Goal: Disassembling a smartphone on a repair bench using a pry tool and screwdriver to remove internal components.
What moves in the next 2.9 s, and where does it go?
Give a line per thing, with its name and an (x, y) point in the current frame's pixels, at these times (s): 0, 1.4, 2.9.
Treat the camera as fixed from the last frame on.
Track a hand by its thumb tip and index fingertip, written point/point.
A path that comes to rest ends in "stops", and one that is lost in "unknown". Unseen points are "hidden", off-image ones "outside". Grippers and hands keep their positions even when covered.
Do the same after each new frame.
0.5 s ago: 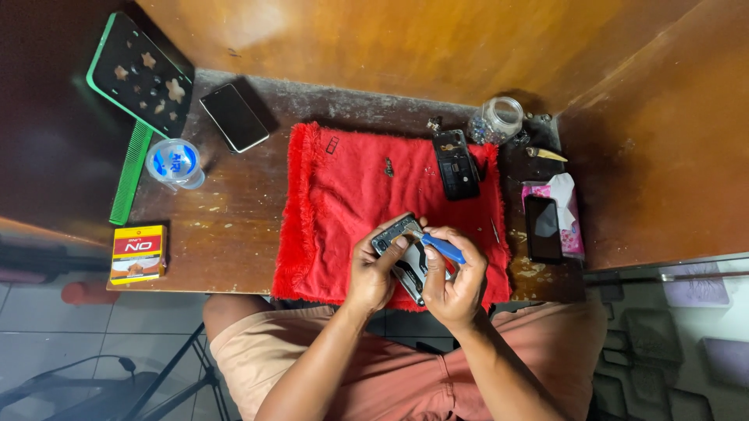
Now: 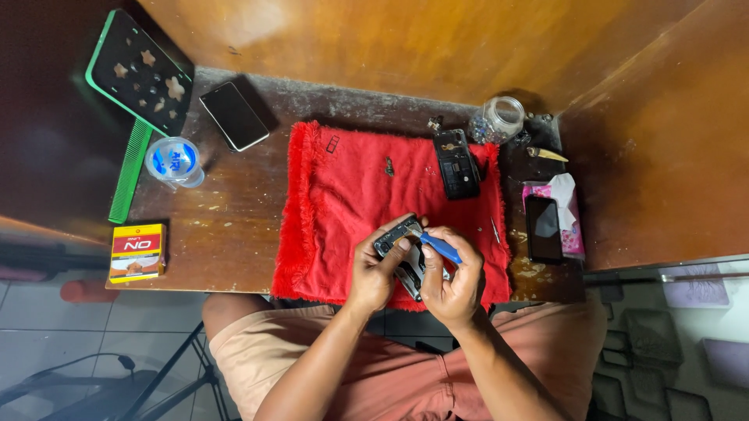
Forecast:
opened black smartphone: (405, 254) (385, 247) (385, 248)
blue-handled pry tool: (439, 246) (424, 258) (422, 259)
left hand: (417, 235)/(414, 234) (397, 245)/(394, 232) (399, 248)/(397, 230)
right hand: (427, 245)/(447, 231) (429, 265)/(435, 252) (426, 258)/(426, 250)

